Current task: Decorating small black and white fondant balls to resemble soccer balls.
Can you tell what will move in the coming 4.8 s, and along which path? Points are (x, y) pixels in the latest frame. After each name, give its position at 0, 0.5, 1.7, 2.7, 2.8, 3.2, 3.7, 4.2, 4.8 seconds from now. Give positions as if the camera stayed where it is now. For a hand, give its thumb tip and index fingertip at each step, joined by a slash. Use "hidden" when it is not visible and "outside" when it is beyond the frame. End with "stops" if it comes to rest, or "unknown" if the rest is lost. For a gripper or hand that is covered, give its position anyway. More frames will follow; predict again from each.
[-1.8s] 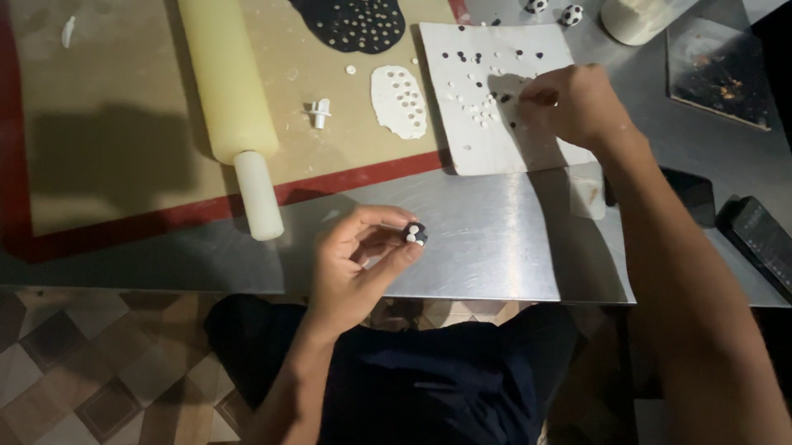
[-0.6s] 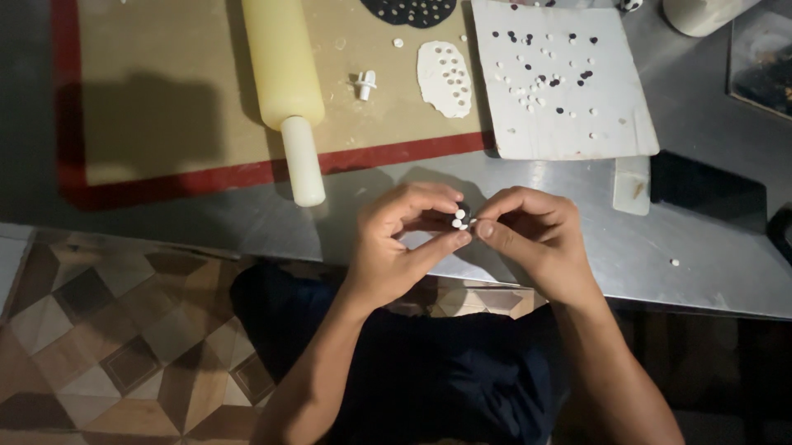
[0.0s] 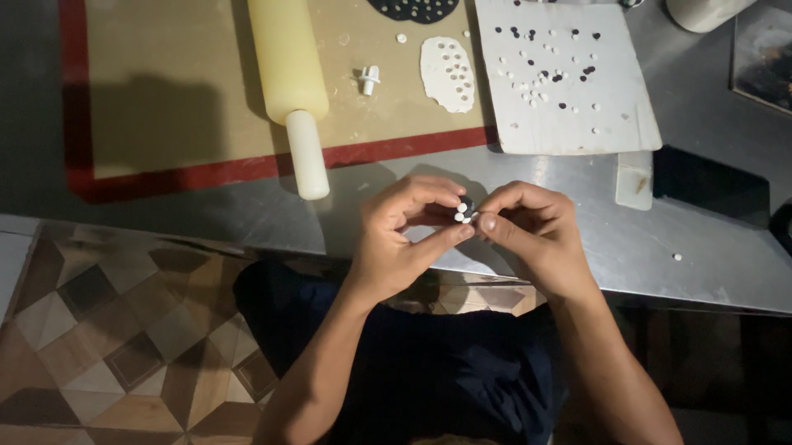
left hand: (468, 228)/(456, 203) (469, 231)/(458, 206) (466, 222)/(466, 196) (465, 223)/(463, 200) (464, 224)/(462, 201) (464, 231)/(466, 204) (466, 236)/(474, 209) stops
right hand: (485, 220)/(485, 218) (483, 219)/(487, 218) (616, 110)/(614, 94) (577, 160)/(575, 148) (577, 161)/(575, 148) (531, 198)/(531, 188) (493, 216)/(496, 207) (490, 215)/(489, 209) (499, 227)/(494, 210)

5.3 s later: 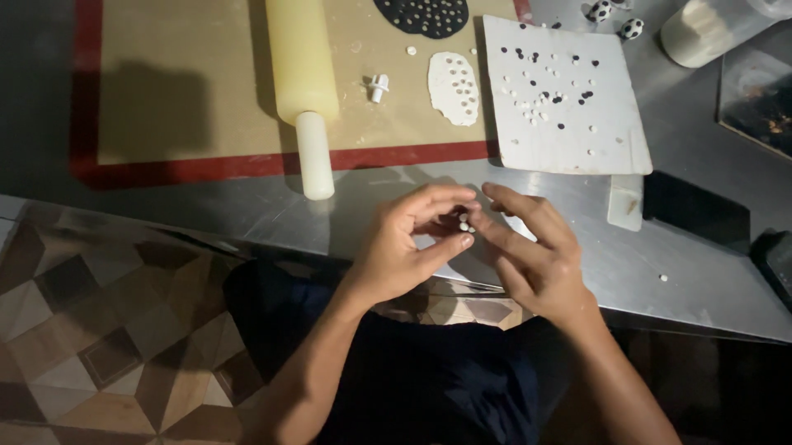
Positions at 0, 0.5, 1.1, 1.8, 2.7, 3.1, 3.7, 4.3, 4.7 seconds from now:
black and white fondant ball: (465, 222) (473, 224) (474, 222) (466, 226) (465, 227) (471, 229) (521, 140) (534, 143) (533, 141)
small black fondant dot: (561, 126) (561, 126) (561, 126) (561, 126) (561, 126) (561, 126) (561, 126) (556, 136) (554, 142)
left hand: (470, 239)/(472, 196) (475, 242)/(472, 201) (474, 236)/(465, 196) (466, 236)/(465, 201) (471, 235)/(469, 208) (472, 243)/(475, 207) (523, 164)/(528, 131) (533, 160)/(537, 131) (534, 160)/(537, 127)
right hand: (503, 248)/(479, 215) (482, 226)/(479, 180) (483, 219)/(477, 176) (475, 230)/(473, 181) (472, 224)/(472, 182) (475, 231)/(475, 186) (587, 144)/(587, 130) (563, 123)/(565, 114) (557, 157)/(552, 152)

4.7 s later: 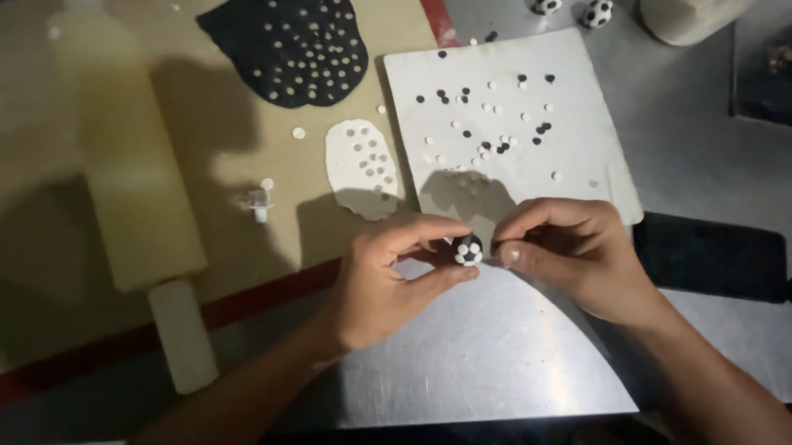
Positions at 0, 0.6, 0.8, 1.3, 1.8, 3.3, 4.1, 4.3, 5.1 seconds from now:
left hand: (472, 276)/(468, 228) (473, 278)/(476, 233) (475, 279)/(478, 234) (476, 284)/(482, 227) (461, 263)/(468, 229) (468, 279)/(475, 238) (469, 278)/(479, 238) (467, 278)/(477, 237) (457, 272)/(468, 234)
right hand: (510, 251)/(503, 243) (498, 264)/(495, 260) (498, 262)/(497, 260) (492, 255)/(498, 234) (565, 180)/(561, 167) (494, 272)/(492, 263) (491, 268)/(497, 264) (494, 264)/(498, 260) (494, 120)/(493, 105)

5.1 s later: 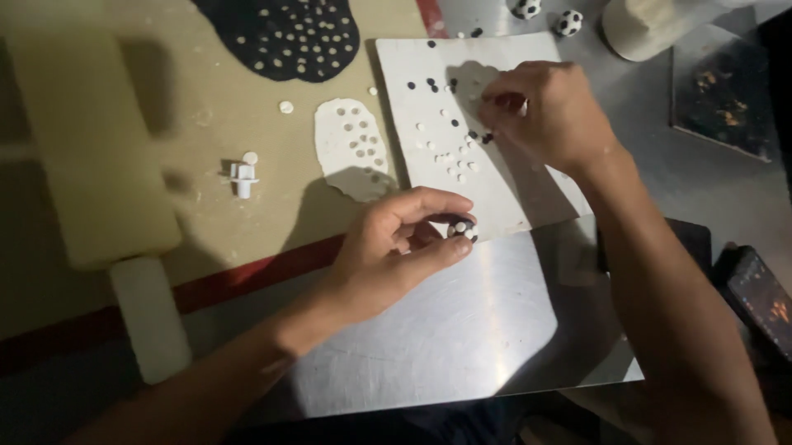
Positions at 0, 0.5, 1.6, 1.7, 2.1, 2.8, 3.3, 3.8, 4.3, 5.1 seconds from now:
black and white fondant ball: (463, 230) (459, 220) (467, 221) (466, 221) (468, 223) (463, 221) (454, 208) stops
left hand: (464, 245)/(470, 211) (453, 238)/(460, 200) (460, 238)/(468, 203) (460, 239)/(468, 202) (458, 235)/(467, 203) (460, 235)/(467, 203) (448, 215)/(456, 194) (452, 223)/(450, 193) (451, 223)/(440, 194) (445, 211)/(442, 195)
right hand: (487, 107)/(487, 92) (506, 203)/(502, 197) (488, 233)/(485, 226) (488, 233)/(484, 226) (492, 222)/(488, 223) (485, 222)/(486, 222) (525, 87)/(519, 73) (508, 86)/(515, 79) (482, 207)/(475, 205) (472, 210)/(470, 209)

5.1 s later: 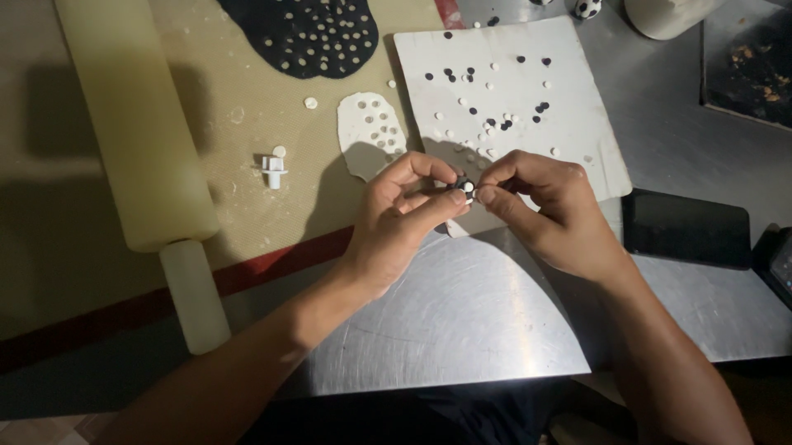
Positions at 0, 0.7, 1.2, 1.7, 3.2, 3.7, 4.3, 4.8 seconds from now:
black and white fondant ball: (464, 190) (468, 192) (465, 196) (462, 196) (470, 181) (470, 178) (446, 160) (447, 168)
left hand: (458, 196)/(455, 180) (458, 196)/(460, 182) (457, 193)/(457, 185) (458, 194)/(450, 181) (463, 189)/(460, 176) (463, 188)/(460, 172) (441, 168)/(433, 156) (442, 174)/(437, 162)
right hand: (486, 195)/(483, 194) (481, 190)/(483, 192) (483, 198)/(484, 199) (494, 193)/(497, 191) (498, 201)/(495, 193) (494, 199)/(490, 191) (508, 132)/(507, 121) (498, 114)/(493, 100)

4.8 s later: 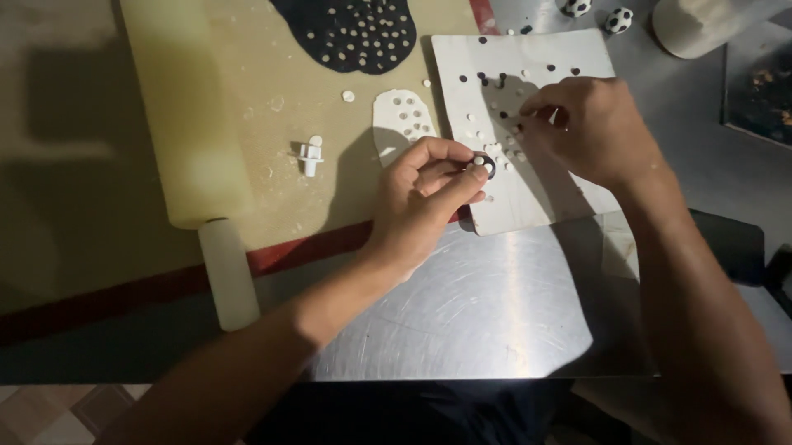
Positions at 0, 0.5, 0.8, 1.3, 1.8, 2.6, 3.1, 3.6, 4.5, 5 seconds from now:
black and white fondant ball: (483, 167) (485, 167) (486, 169) (484, 167) (481, 168) (484, 168) (484, 168) (467, 151) (473, 155) (472, 155)
small black fondant dot: (463, 78) (463, 78) (463, 78) (463, 78) (465, 85) (469, 98) (483, 114) (498, 131) (488, 164) hidden
left hand: (478, 173)/(472, 161) (482, 173)/(475, 164) (482, 173)/(476, 164) (481, 173)/(474, 162) (477, 173)/(471, 161) (480, 173)/(475, 163) (481, 173)/(474, 163) (463, 154)/(455, 144) (467, 152)/(463, 151) (470, 156)/(461, 146)
right hand: (531, 119)/(527, 105) (530, 114)/(524, 103) (511, 121)/(508, 107) (493, 88)/(490, 77) (464, 77)/(469, 67) (487, 114)/(479, 99) (483, 117)/(475, 111) (519, 141)/(505, 131) (503, 166)/(494, 150) (481, 183)/(485, 173)

